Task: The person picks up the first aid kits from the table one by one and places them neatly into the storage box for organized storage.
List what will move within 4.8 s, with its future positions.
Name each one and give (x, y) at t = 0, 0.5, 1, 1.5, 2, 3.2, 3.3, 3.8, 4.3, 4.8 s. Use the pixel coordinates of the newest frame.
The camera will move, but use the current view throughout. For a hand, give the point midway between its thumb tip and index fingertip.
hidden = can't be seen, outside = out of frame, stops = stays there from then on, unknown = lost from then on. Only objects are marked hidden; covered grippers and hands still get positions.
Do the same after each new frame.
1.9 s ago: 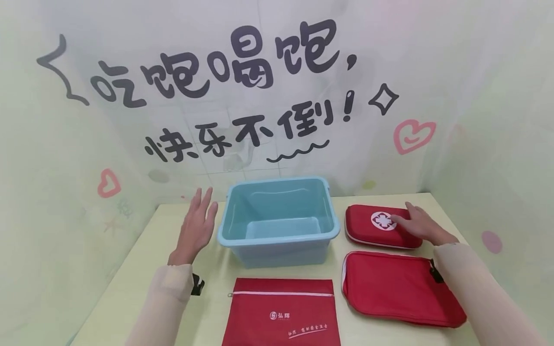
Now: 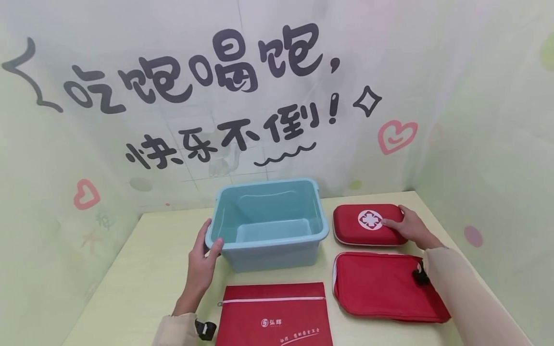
red hard first aid case with white cross emblem: (370, 225) (368, 222) (367, 221) (367, 204) (364, 184) (306, 185) (301, 187) (280, 196) (265, 206) (262, 215)
right hand: (382, 214) (385, 210) (386, 206) (390, 191) (390, 176) (331, 172) (326, 172) (304, 178) (287, 186) (280, 192)

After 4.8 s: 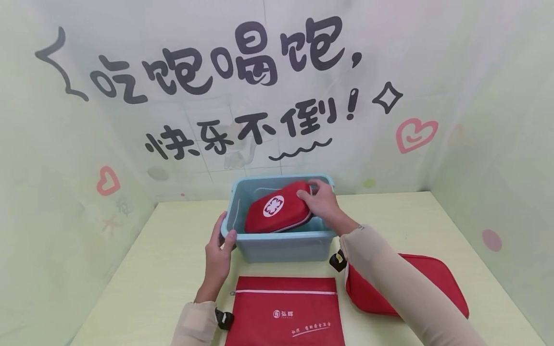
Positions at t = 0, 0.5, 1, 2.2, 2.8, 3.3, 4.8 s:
red hard first aid case with white cross emblem: (277, 210) (276, 217) (289, 224) stops
right hand: (295, 187) (286, 196) (313, 183) (373, 191) (395, 214) (411, 233) (419, 255)

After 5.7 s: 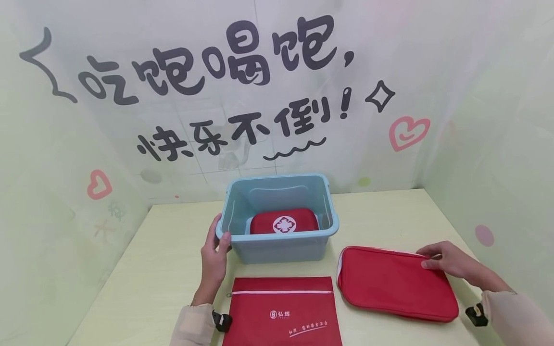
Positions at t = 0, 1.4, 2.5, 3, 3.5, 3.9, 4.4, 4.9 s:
plain red soft zipper pouch: (397, 283) (399, 264) (409, 225) (399, 214) (388, 203) (364, 199) (336, 199) (311, 201)
right hand: (411, 258) (412, 238) (434, 210) unknown

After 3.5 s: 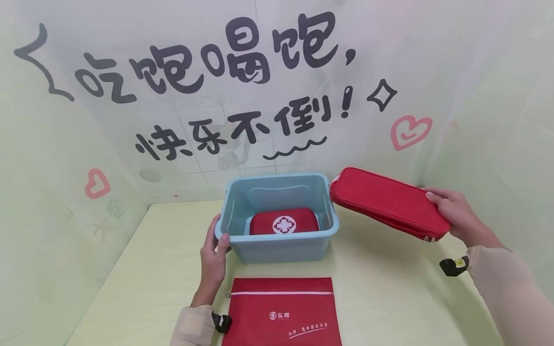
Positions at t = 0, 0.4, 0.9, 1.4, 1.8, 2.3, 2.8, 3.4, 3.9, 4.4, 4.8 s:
plain red soft zipper pouch: (390, 204) (365, 200) (337, 200) (311, 201) (297, 202) (288, 204) (278, 206) (276, 210) (282, 218) stops
right hand: (416, 190) (392, 183) (362, 178) (338, 177) (323, 176) (310, 175) (299, 175) (291, 176) (309, 167) (324, 174) (326, 200)

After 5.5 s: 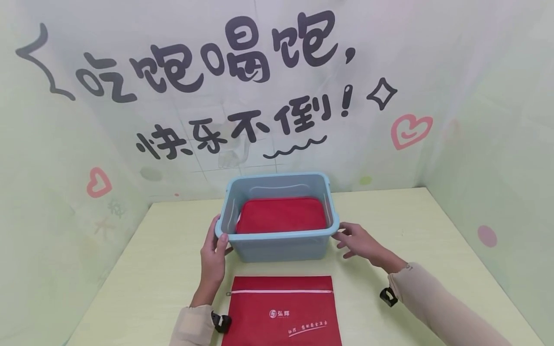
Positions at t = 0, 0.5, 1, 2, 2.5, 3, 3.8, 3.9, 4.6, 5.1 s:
flat red bag with white zipper and lettering: (280, 312) (280, 312) (280, 312) (281, 313) (285, 313) (290, 313) (309, 306) (309, 300) (303, 249) (297, 220)
right hand: (323, 231) (320, 245) (317, 259) (301, 293) (306, 298) (310, 287) (327, 261) (327, 255) (328, 212) (321, 189)

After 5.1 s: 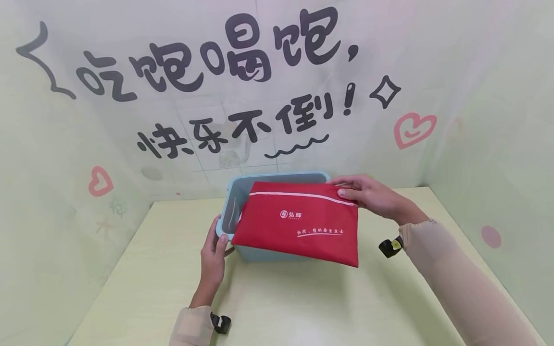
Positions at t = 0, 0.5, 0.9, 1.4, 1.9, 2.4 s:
flat red bag with white zipper and lettering: (298, 221) (285, 206) (283, 205) (283, 208) (283, 211) (286, 216)
right hand: (323, 190) (310, 179) (303, 177) (298, 172) (306, 174) (319, 170)

